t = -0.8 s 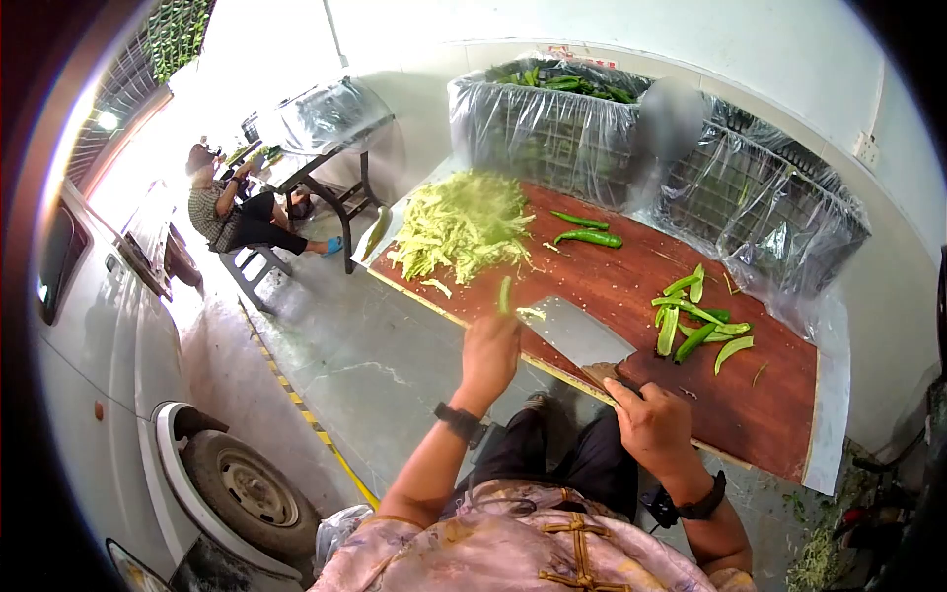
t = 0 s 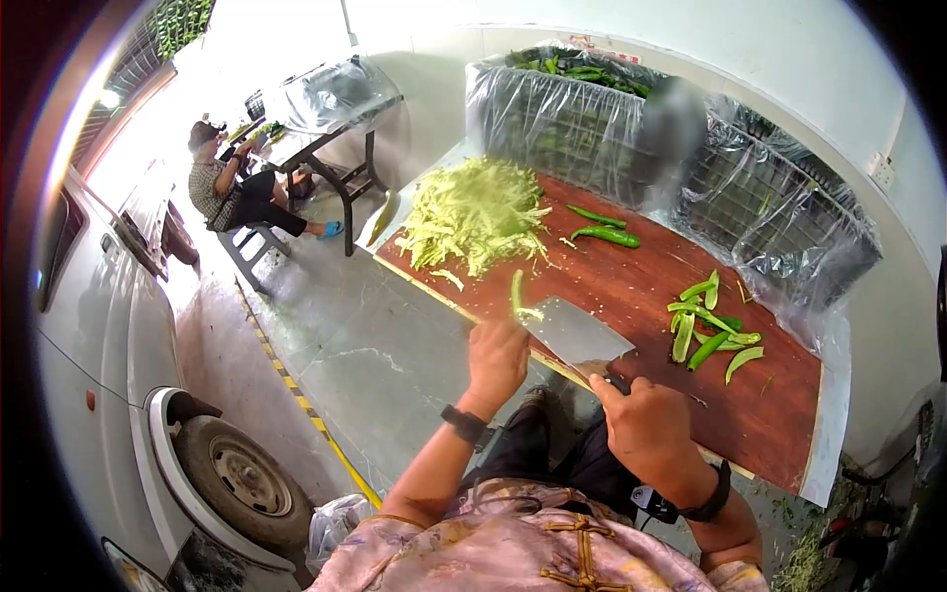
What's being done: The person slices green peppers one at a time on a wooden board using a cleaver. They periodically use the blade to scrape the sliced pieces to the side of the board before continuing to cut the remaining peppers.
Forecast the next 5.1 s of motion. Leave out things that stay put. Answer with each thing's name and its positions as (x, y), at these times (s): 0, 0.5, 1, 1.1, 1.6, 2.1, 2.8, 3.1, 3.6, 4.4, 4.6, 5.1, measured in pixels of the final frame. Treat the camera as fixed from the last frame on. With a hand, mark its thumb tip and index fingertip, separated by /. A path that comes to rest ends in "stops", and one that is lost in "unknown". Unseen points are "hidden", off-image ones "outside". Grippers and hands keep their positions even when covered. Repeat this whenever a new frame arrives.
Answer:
green pepper strip: (516, 292) (505, 292) (517, 310) (516, 305) (516, 296) (517, 308) (537, 296) (530, 299) (526, 296) (535, 320) (531, 309) (532, 304)
left hand: (523, 341)/(526, 330) (523, 337)/(526, 330) (523, 337)/(527, 328) (522, 337)/(526, 325) (523, 336)/(527, 325) (521, 336)/(527, 326) (526, 308)/(525, 302) (529, 324)/(534, 314) (531, 338)/(537, 330) (532, 340)/(539, 329) (532, 339)/(539, 328) (545, 330)/(540, 320)
right hand: (612, 407)/(594, 378) (594, 396)/(576, 367) (562, 348)/(549, 320) (562, 333)/(553, 304) (625, 393)/(614, 366) (583, 356)/(572, 327) (642, 391)/(642, 357) (630, 403)/(626, 373) (625, 404)/(607, 373) (589, 358)/(574, 329) (584, 327)/(574, 301) (634, 373)/(631, 346)

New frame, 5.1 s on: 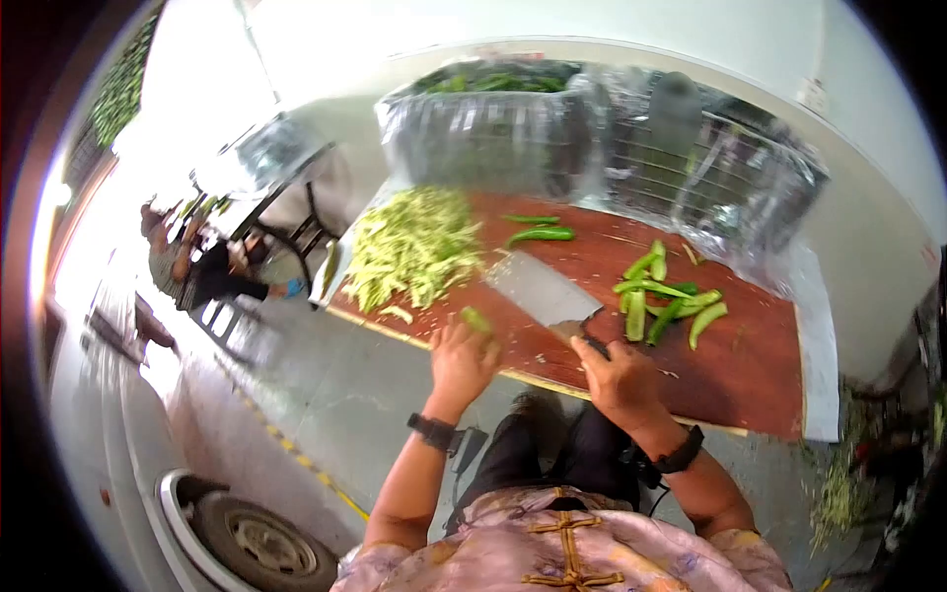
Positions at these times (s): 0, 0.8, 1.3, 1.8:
left hand: (494, 342)/(487, 334) (601, 324)/(609, 305) (584, 373)/(594, 351) (579, 375)/(593, 348)
right hand: (588, 363)/(577, 338) (607, 380)/(607, 354) stops

